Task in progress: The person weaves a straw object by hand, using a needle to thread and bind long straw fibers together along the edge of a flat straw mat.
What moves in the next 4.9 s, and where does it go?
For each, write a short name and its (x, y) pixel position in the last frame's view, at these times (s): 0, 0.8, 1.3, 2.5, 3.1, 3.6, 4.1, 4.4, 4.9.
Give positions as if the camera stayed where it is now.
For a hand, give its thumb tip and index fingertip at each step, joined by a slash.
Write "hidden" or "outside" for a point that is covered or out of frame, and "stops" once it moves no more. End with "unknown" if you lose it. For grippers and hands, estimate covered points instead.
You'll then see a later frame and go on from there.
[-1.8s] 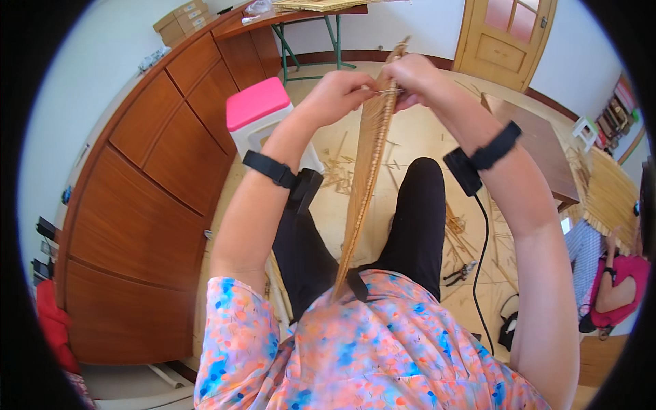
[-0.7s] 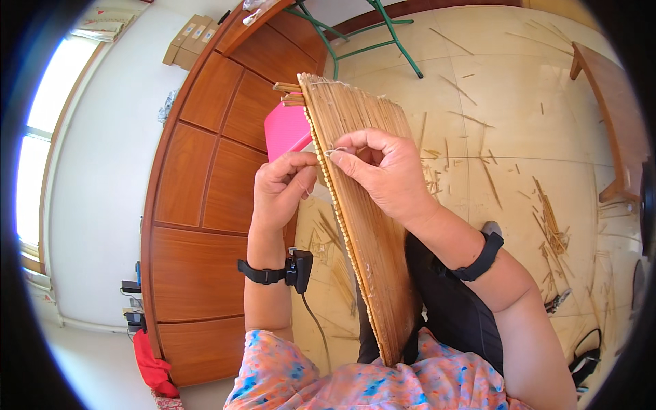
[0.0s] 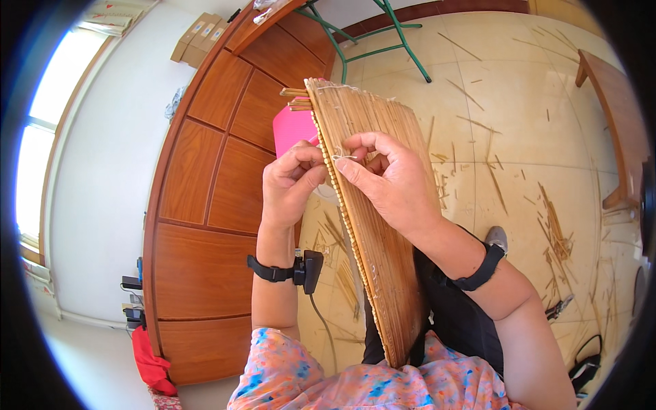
needle with white thread: (340, 157) (342, 163) (340, 167) (338, 171) (338, 162) (341, 156) (343, 148) stops
left hand: (326, 169)/(324, 164) (317, 173)/(324, 160) (310, 177)/(324, 162) (318, 169)/(324, 163) (306, 177)/(310, 176) (314, 168)/(316, 167) (326, 148)/(317, 150) (317, 131)/(305, 139) (325, 132)/(307, 139)
right hand: (341, 166)/(348, 147) (348, 171)/(351, 169) (348, 177)/(355, 170) (346, 181)/(351, 174) (343, 186)/(348, 164) (345, 189)/(347, 161) (341, 191)/(347, 162) stops

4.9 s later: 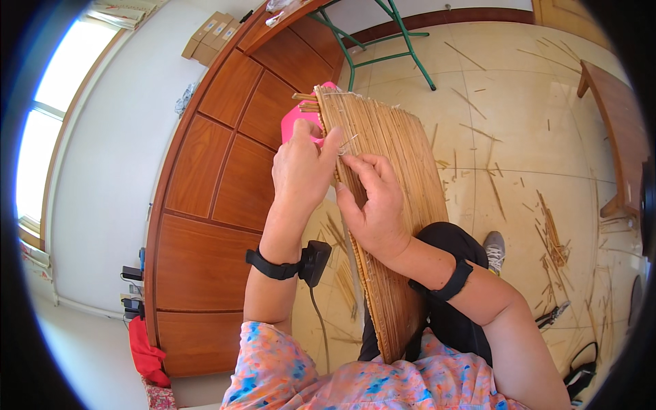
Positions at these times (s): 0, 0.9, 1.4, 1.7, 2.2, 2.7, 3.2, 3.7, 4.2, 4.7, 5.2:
flat woven straw mat: (387, 207) (380, 208) (393, 222) (378, 225) (310, 192) (266, 171) (323, 197) (329, 217) (325, 218) (328, 213) (319, 219)
needle with white thread: (347, 143) (356, 140) (368, 120) (360, 41) (345, 133) (337, 182) (377, 235) (375, 260) (375, 252) (382, 250) (388, 242)
left hand: (334, 131)/(317, 138) (331, 154)/(310, 150) (375, 203)/(359, 198) (341, 265)/(309, 251) unknown
right hand: (343, 188)/(350, 160) (393, 156)/(392, 141) (427, 158)/(422, 149) (440, 172)/(429, 134) unknown

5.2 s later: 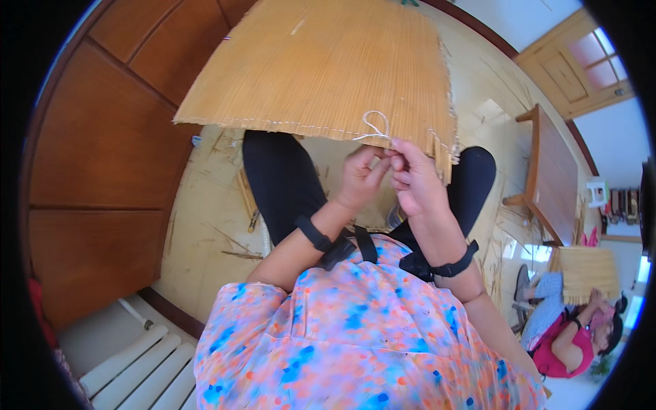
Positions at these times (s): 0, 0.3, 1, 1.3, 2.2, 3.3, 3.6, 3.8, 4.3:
flat woven straw mat: (333, 70) (330, 66) (324, 63) (335, 69) (347, 74) (351, 78) (349, 81) (348, 83) (343, 79)
needle with white thread: (375, 129) (383, 121) (404, 165) (382, 157) (391, 161) (378, 171) (379, 168) (382, 166) hidden
left hand: (392, 161)/(390, 159) (374, 155)/(373, 152) (397, 174)/(399, 167) (363, 176)/(363, 170) (377, 168)/(379, 167) (365, 184)/(367, 181) (367, 176)/(369, 172) (373, 175)/(375, 171) (365, 165)/(364, 161)
right hand: (397, 139)/(392, 151) (405, 132)/(401, 145) (414, 139)/(410, 149) (411, 138)/(406, 151) (401, 143)/(400, 155) (402, 151)/(399, 160) (401, 151)/(399, 158) (401, 157)/(400, 159) (411, 186)/(421, 176)

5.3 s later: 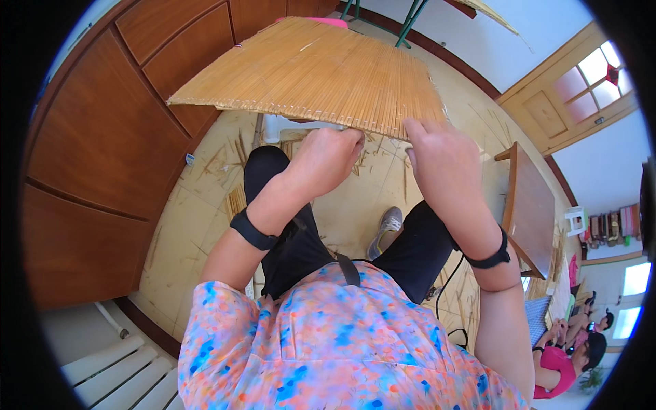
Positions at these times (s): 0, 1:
flat woven straw mat: (323, 74) outside
left hand: (358, 146)/(354, 146) (380, 12)/(375, 13)
right hand: (409, 154)/(412, 133) (447, 9)/outside

